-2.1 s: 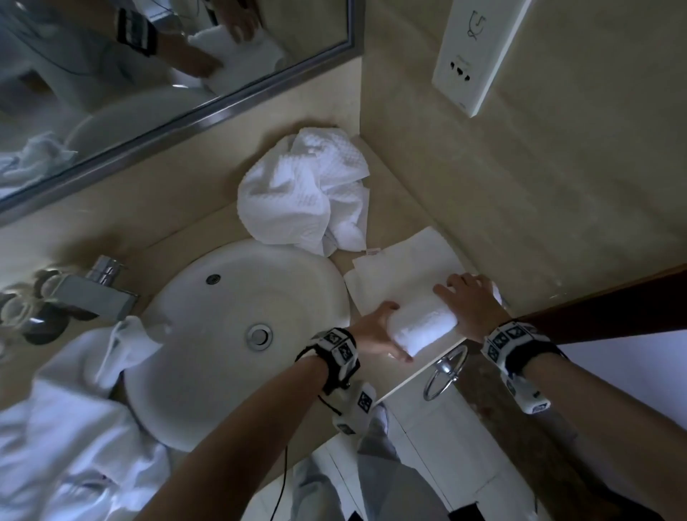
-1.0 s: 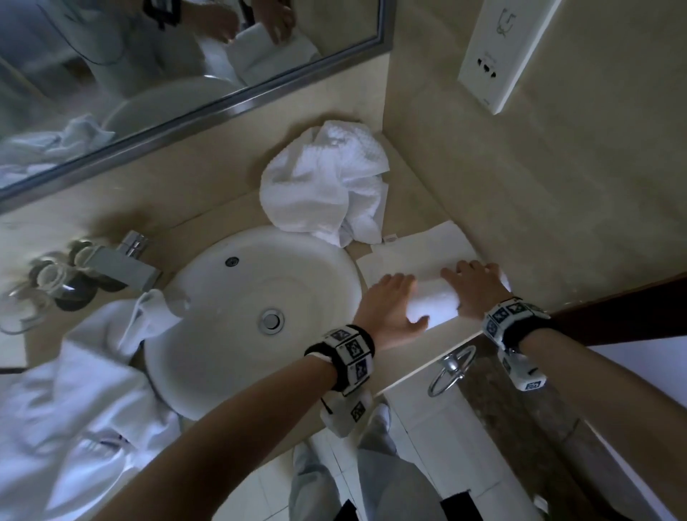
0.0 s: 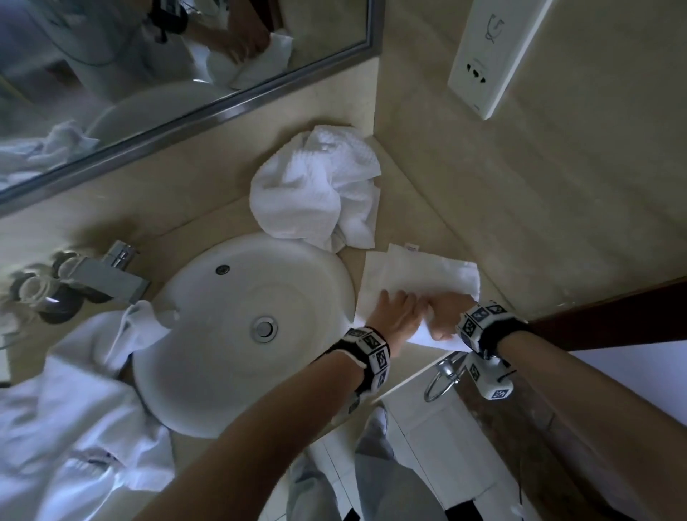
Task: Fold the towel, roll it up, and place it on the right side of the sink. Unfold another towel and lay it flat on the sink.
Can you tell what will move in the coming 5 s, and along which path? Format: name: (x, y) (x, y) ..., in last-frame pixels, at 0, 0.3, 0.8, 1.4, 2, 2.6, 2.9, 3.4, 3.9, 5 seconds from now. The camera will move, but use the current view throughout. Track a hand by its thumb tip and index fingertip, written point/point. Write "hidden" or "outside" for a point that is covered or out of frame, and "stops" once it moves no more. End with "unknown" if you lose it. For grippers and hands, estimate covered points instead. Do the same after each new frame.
white towel with blue flower logo: (420, 295) (420, 285) (419, 281) (423, 263) (430, 256) (440, 242) (444, 227) (450, 231) (446, 234) (442, 242)
left hand: (389, 337)/(414, 302) (424, 311)/(416, 302) (382, 315)/(399, 280) (396, 295)/(416, 249) (419, 260)/(431, 235) (411, 254)/(403, 250) (450, 202)/(440, 224) (439, 203)/(434, 214) (408, 205)/(400, 193) (288, 225)/(291, 226)
right hand: (436, 332)/(425, 311) (432, 351)/(426, 290) (433, 303)/(424, 273) (425, 285)/(430, 247) (438, 305)/(452, 258) (443, 281)/(469, 242) (465, 251)/(469, 245) (463, 269)/(468, 247) (441, 284)/(466, 236) (315, 226)/(321, 223)

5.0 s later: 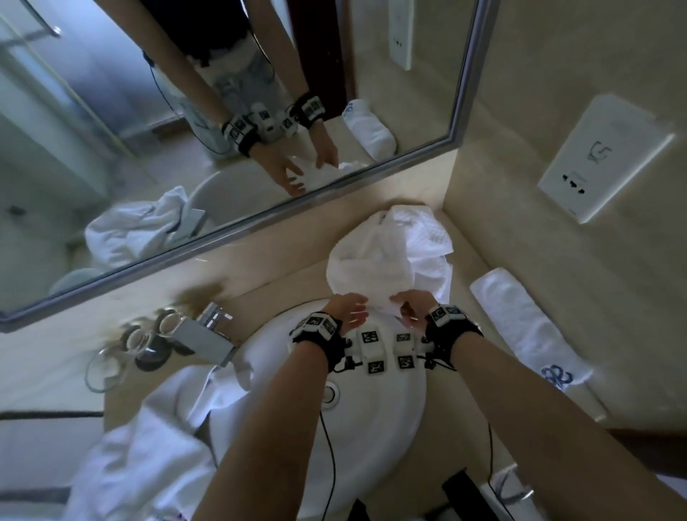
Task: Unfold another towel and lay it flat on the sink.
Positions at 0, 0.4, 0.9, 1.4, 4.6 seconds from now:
white waffle-textured towel: (391, 261) (386, 276) (367, 274) (356, 285) (279, 416)
left hand: (366, 301)/(368, 302) (348, 304)/(348, 306) (270, 266)/(281, 281) (223, 268)/(221, 275) (99, 490)/(92, 504)
right hand: (390, 302)/(397, 300) (396, 349)/(388, 333) (393, 269)/(407, 254) (420, 267)/(438, 229) outside

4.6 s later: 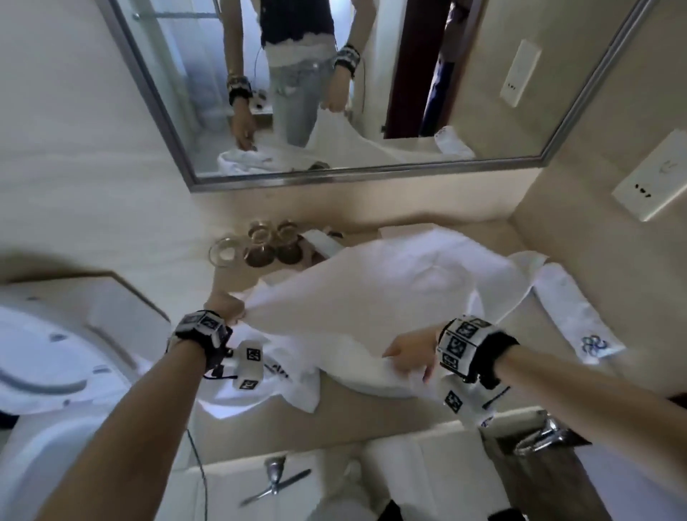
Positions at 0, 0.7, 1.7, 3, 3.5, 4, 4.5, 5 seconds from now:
white waffle-textured towel: (386, 301) (376, 332) (376, 305) (381, 314) (360, 304) (349, 312) (358, 312) (362, 308)
left hand: (238, 315)/(238, 318) (229, 347)/(225, 365) (214, 366)/(206, 355) (256, 352)/(246, 356) (233, 368)/(237, 374) (210, 389)/(217, 396) (229, 371)/(226, 374) (231, 371)/(224, 377)
right hand: (397, 371)/(385, 368) (404, 397)/(388, 390) (250, 359)/(253, 354) (489, 300)/(508, 287) (439, 196)/(439, 194) (373, 230)/(383, 233) (392, 234)/(395, 244) (423, 227)/(424, 238)

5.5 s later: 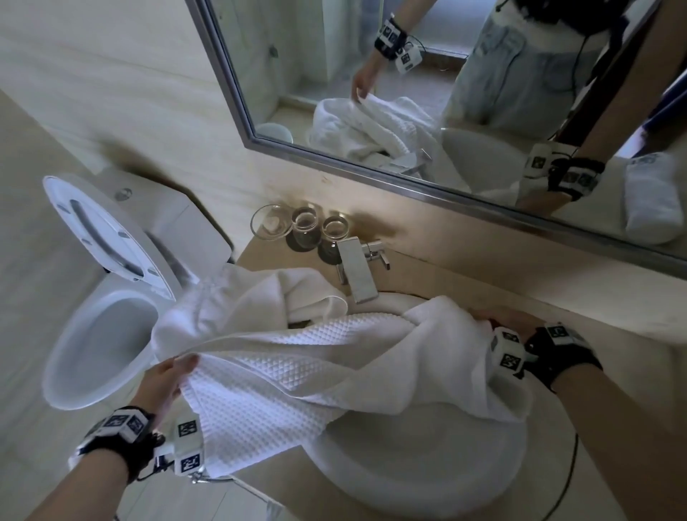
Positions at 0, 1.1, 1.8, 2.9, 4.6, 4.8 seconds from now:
white waffle-textured towel: (349, 371) (320, 377) (394, 428) (363, 399) (350, 407) (359, 421)
left hand: (198, 359)/(200, 358) (204, 345)/(203, 346) (192, 307)/(192, 310) (215, 331)/(215, 341) (207, 356)/(206, 353) (198, 359)/(200, 352)
right hand: (473, 315)/(464, 329) (450, 320)/(455, 338) outside (601, 455)/(606, 469) unknown

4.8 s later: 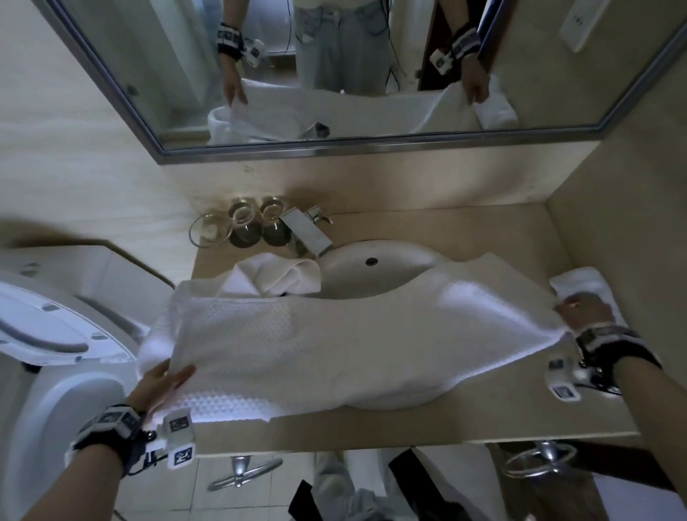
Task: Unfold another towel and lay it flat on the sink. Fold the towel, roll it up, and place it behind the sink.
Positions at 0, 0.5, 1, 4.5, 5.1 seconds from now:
white waffle-textured towel: (360, 349) (348, 347) (353, 341) (397, 338) (420, 326)
left hand: (194, 371)/(192, 369) (194, 377)/(192, 375) (192, 380)/(188, 377) (276, 363)/(289, 362) (341, 328)/(341, 335)
right hand: (556, 308)/(561, 311) (492, 288)/(511, 294) (513, 269)/(520, 272) (364, 482)/(359, 459) (415, 425)/(413, 427)

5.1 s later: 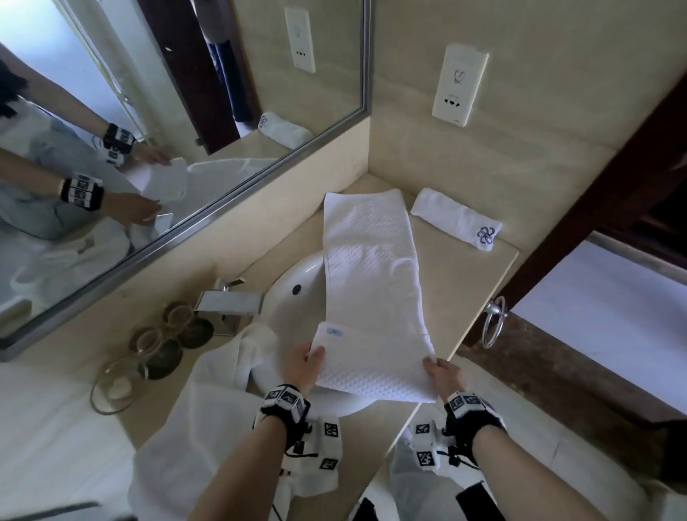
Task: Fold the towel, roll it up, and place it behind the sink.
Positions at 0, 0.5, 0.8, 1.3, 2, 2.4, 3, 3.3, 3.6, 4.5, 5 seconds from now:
white waffle-textured towel: (374, 295) (374, 299) (375, 299) (377, 299) (376, 287) (378, 286) (380, 283) (378, 280) (375, 275) stops
left hand: (324, 348)/(328, 352) (324, 368)/(316, 378) (321, 378)/(333, 366) (332, 398)/(342, 369) (339, 346)/(334, 355) (349, 354)/(349, 357) (389, 364)/(385, 338) (387, 344)/(383, 342) (399, 343)/(384, 333) (388, 350)/(385, 328) (390, 333)/(385, 318)
right hand: (426, 362)/(426, 367) (421, 364)/(429, 377) (425, 381)/(429, 391) (431, 377)/(425, 373) (425, 355)/(430, 371) (435, 350)/(439, 362) (434, 350)/(433, 345) (436, 328)/(450, 330) (409, 363)/(399, 326) (415, 345)/(404, 329) (416, 338)/(397, 306)

